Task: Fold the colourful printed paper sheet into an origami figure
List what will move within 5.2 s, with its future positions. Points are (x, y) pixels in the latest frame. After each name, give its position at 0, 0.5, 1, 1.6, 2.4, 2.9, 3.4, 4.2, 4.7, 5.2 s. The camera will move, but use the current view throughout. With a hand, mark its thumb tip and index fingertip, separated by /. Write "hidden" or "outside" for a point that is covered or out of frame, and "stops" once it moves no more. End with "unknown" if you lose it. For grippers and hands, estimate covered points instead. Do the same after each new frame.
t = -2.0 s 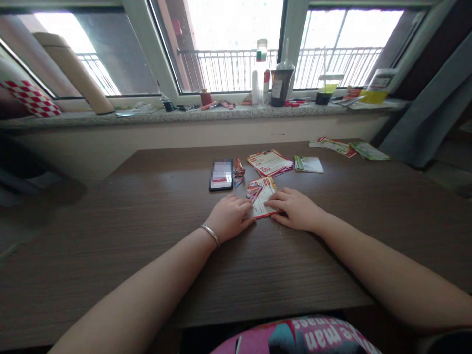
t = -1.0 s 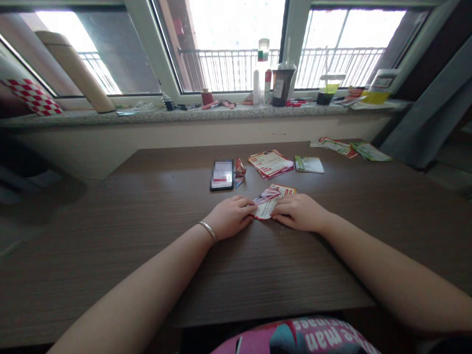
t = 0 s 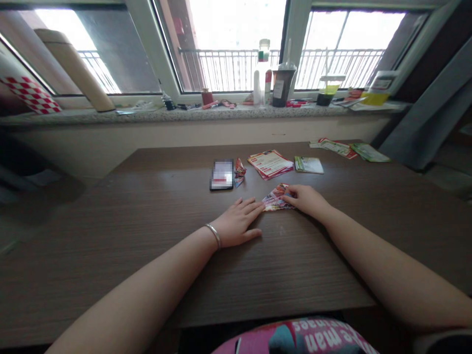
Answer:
left hand: (262, 234)/(267, 207) (262, 234)/(268, 207) (267, 242)/(277, 215) (267, 241)/(275, 213) (263, 233)/(271, 213) (264, 230)/(271, 215) (264, 228)/(271, 214) (259, 227)/(268, 217) (254, 225)/(263, 220) (253, 219)/(267, 214)
right hand: (282, 198)/(286, 200) (284, 197)/(286, 198) (288, 197)/(291, 198) (274, 206)/(276, 207) stops

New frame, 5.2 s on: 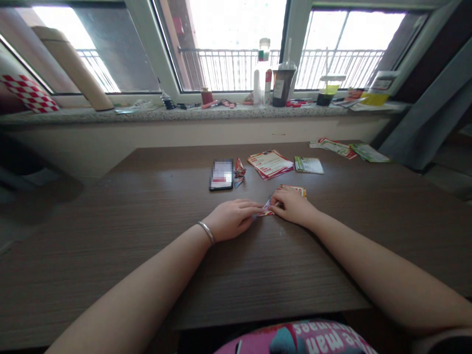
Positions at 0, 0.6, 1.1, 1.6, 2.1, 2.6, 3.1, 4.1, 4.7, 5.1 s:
colourful printed paper sheet: (270, 204) (273, 191) (274, 192) (274, 191) (264, 192) (264, 194) stops
left hand: (251, 219)/(265, 214) (258, 229)/(264, 213) (257, 230)/(264, 215) (257, 229)/(263, 215) (259, 233)/(267, 220) (259, 232)/(266, 223) (257, 233)/(266, 225) stops
right hand: (270, 207)/(273, 209) (268, 212)/(262, 213) (271, 215)/(265, 214) (272, 218)/(262, 214) (267, 211)/(267, 208) (267, 213)/(270, 198) (270, 204)/(276, 192) (280, 192)/(284, 190) (281, 189)/(287, 187) (269, 209)/(274, 188)

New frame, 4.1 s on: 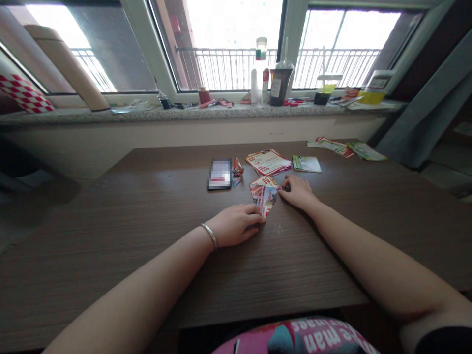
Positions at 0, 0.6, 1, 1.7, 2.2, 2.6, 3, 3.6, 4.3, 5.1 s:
colourful printed paper sheet: (265, 195) (265, 196) (263, 195) (264, 196) (266, 199) (257, 197) (257, 201) (254, 206) (258, 208) (260, 213)
left hand: (257, 231)/(265, 225) (256, 231)/(265, 227) (255, 230)/(265, 227) (254, 231)/(263, 230) (255, 233)/(263, 234) (258, 231)/(263, 233) (250, 219)/(253, 197) (255, 226)/(251, 201) (252, 222)/(250, 196) (242, 197)/(245, 195)
right hand: (279, 190)/(282, 188) (280, 188)/(286, 185) (268, 207)/(273, 186) (268, 204)/(277, 183) (286, 186)/(291, 174) (269, 201)/(265, 192) (267, 206)/(263, 196) (262, 216)/(253, 190) (272, 193)/(264, 189) (274, 222)/(263, 204)

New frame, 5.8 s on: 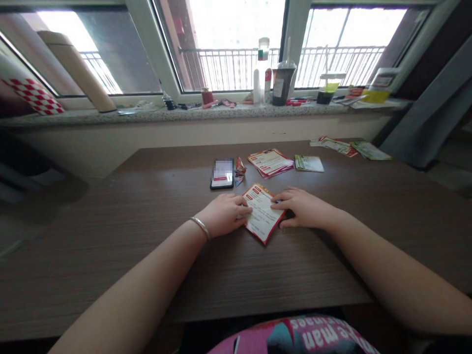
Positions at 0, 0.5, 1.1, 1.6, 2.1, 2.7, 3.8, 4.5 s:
colourful printed paper sheet: (262, 212) (261, 209) (258, 199) (259, 196) (258, 198) (259, 197) (258, 204) (258, 204)
left hand: (247, 220)/(252, 214) (239, 217)/(239, 218) (234, 212)/(232, 215) (245, 203)/(233, 208) (239, 204)/(233, 204) (228, 205)/(233, 205) (241, 215)/(243, 215) (249, 226)/(249, 227)
right hand: (280, 226)/(270, 210) (284, 214)/(279, 214) (283, 208)/(285, 212) (273, 204)/(285, 205) (276, 204)/(286, 205) (282, 205)/(286, 205) (278, 214)/(277, 216) (277, 220)/(272, 219)

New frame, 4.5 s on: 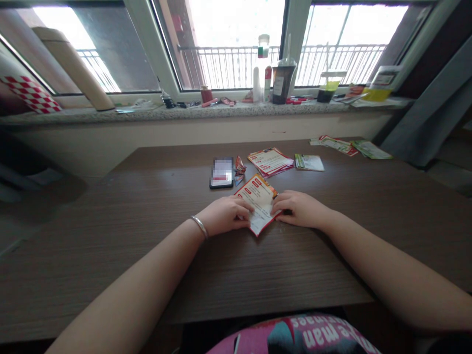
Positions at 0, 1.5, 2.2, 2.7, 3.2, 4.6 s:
colourful printed paper sheet: (258, 204) (256, 199) (253, 202) (254, 201) (255, 199) (256, 194)
left hand: (250, 225)/(249, 227) (252, 208)/(249, 213) (248, 208)/(242, 211) (246, 207)/(240, 209) (248, 204)/(246, 207) (256, 221)/(255, 206)
right hand: (278, 220)/(273, 219) (268, 212)/(266, 214) (267, 212)/(264, 213) (268, 211)/(264, 212) (268, 210)/(264, 209) (276, 207)/(276, 209)

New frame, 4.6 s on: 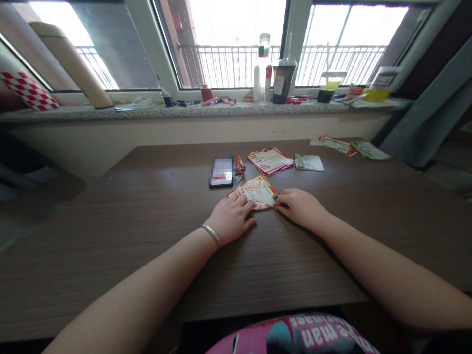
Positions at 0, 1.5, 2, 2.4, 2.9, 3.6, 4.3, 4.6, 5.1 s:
left hand: (256, 221)/(255, 206) (263, 229)/(266, 208) (255, 226)/(263, 212) (251, 225)/(263, 211) (248, 225)/(262, 212) (249, 226)/(264, 212) (257, 224)/(265, 213) (261, 223)/(269, 211) (256, 227)/(264, 216)
right hand: (276, 207)/(276, 209) (275, 207)/(276, 209) (268, 214)/(263, 213) (267, 213)/(265, 213) (275, 210)/(277, 212) (293, 209)/(291, 212) (271, 203)/(274, 183) (267, 204)/(271, 182) (266, 206)/(272, 181)

